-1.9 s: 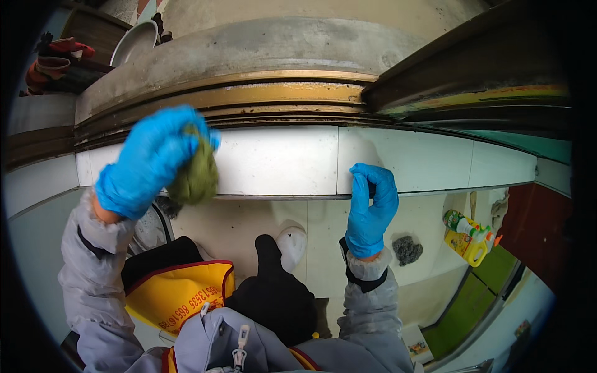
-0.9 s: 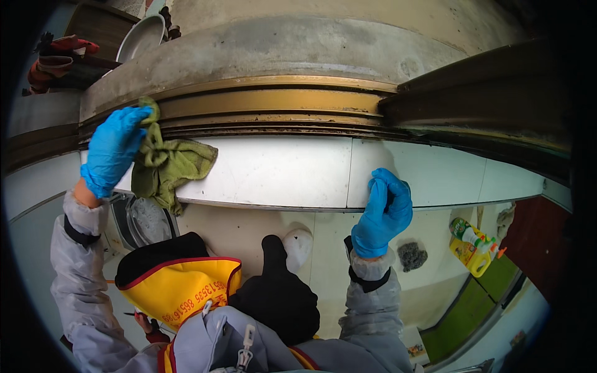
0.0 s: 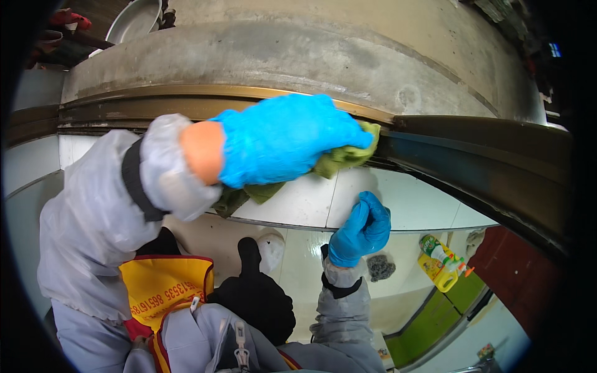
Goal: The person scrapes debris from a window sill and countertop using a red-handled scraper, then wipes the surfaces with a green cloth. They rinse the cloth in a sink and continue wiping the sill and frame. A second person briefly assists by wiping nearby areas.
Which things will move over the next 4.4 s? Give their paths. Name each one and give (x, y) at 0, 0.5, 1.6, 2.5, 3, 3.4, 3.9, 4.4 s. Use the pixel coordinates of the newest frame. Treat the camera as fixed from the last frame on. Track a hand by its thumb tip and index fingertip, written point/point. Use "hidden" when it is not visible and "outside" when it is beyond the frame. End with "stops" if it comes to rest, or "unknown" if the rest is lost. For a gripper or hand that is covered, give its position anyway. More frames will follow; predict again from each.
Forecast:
green cloth: (331, 159) (243, 141) (207, 156) (218, 156) (197, 182) (205, 192) (244, 209) (153, 173)
left hand: (324, 147)/(356, 144) (341, 165)/(376, 142) (322, 158)/(357, 129) (347, 168)/(353, 158) (171, 141)/(177, 124) (194, 147)/(215, 130) (272, 162)/(292, 141) (111, 140)/(118, 119)

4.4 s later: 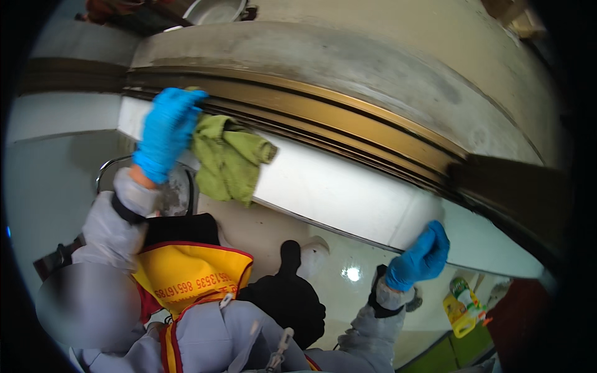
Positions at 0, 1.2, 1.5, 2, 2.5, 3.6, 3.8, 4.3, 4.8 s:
green cloth: (228, 157) (168, 131) (159, 136) (187, 98) (171, 130) (148, 132) (152, 119) (158, 123) (164, 125)
left hand: (189, 112)/(202, 94) (139, 92)/(142, 86) (196, 100)/(197, 92) (179, 101)/(181, 92) (139, 88)/(140, 86) (183, 95)/(189, 83) (134, 77)/(138, 65) (144, 80)/(147, 72) (157, 69)/(158, 62)
right hand: (431, 232)/(432, 226) (448, 229)/(454, 222) (443, 215)/(445, 214) (442, 200)/(447, 195) (438, 209)/(444, 201) (424, 203)/(430, 200) (423, 204)/(429, 202) (421, 205)/(427, 204) (420, 206)/(424, 205)

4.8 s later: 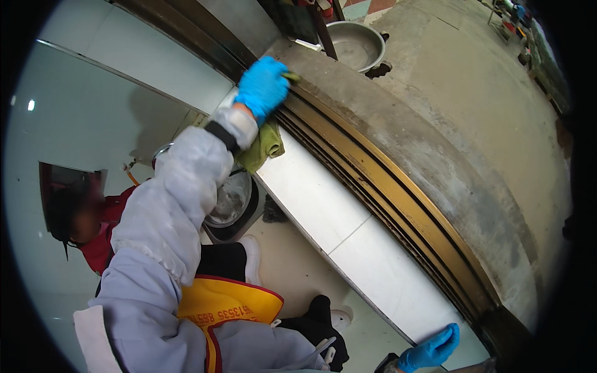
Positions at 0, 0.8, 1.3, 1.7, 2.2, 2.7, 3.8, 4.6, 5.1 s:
green cloth: (262, 145) (253, 135) (251, 134) (255, 141) (269, 152) (253, 139) (321, 209) (337, 215) (348, 210)
left hand: (283, 80)/(288, 72) (255, 76)/(251, 73) (246, 80)/(251, 69) (272, 95)/(277, 88) (280, 103)/(291, 97) (247, 85)/(251, 79) (349, 167)/(356, 156) (288, 144)/(305, 141) (366, 180)/(371, 161)

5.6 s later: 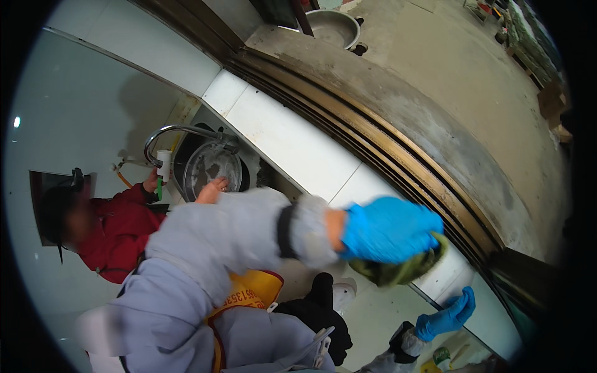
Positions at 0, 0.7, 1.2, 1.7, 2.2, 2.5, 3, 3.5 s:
green cloth: (401, 268) (253, 120) (241, 104) (237, 122) (241, 138) (256, 112) (265, 114) (251, 96)
left hand: (423, 247)/(425, 239) (261, 68)/(257, 59) (238, 45)/(235, 36) (254, 69)/(251, 60) (264, 85)/(275, 71) (250, 67)/(269, 58) (257, 79)/(266, 76) (246, 54)/(254, 51)

